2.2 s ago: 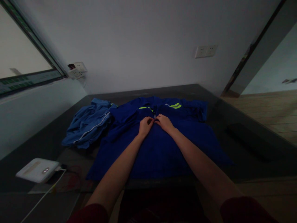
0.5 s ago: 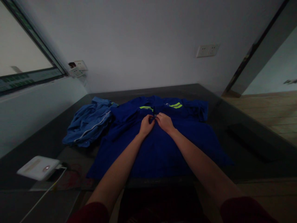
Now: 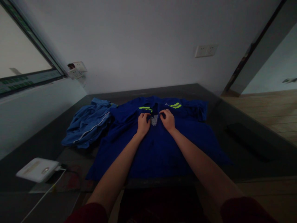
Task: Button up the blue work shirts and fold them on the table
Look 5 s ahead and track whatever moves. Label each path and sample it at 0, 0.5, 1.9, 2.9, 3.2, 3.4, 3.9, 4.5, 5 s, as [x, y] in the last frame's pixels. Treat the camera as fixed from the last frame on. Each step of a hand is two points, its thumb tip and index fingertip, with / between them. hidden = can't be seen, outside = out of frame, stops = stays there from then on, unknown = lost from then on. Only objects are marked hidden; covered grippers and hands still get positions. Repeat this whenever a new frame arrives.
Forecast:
left hand: [149, 120]/[151, 115] [158, 135]/[156, 135] [157, 136]/[156, 138] [156, 133]/[154, 135] [156, 135]/[154, 136] [156, 136]/[155, 136] [158, 133]/[159, 133] stops
right hand: [161, 114]/[159, 114] [163, 110]/[160, 110] [157, 132]/[161, 136] [158, 132]/[159, 135] [159, 132]/[159, 134] [159, 133]/[159, 134] [161, 132]/[161, 135] [159, 132]/[159, 134] [159, 133]/[158, 134]

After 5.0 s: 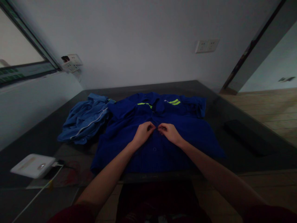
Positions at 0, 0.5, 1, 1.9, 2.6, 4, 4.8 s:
left hand: [154, 129]/[155, 129] [154, 129]/[156, 129] [156, 129]/[155, 131] [157, 128]/[154, 131] [149, 120]/[146, 124] [157, 124]/[152, 130] [157, 125]/[154, 131]
right hand: [158, 129]/[156, 131] [158, 130]/[158, 133] [158, 129]/[158, 132] [158, 127]/[160, 132] [160, 131]/[162, 134] [161, 122]/[162, 128] [157, 128]/[161, 132]

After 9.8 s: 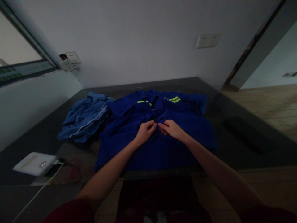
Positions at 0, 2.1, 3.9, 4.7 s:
dark blue work shirt with neon stripes: [157, 130] [157, 139] [147, 129] [159, 141]
left hand: [156, 125]/[153, 131] [147, 114]/[149, 113] [139, 72]/[140, 81] unknown
right hand: [157, 124]/[160, 131] [176, 114]/[176, 117] [169, 115]/[166, 106] [179, 120]/[177, 121]

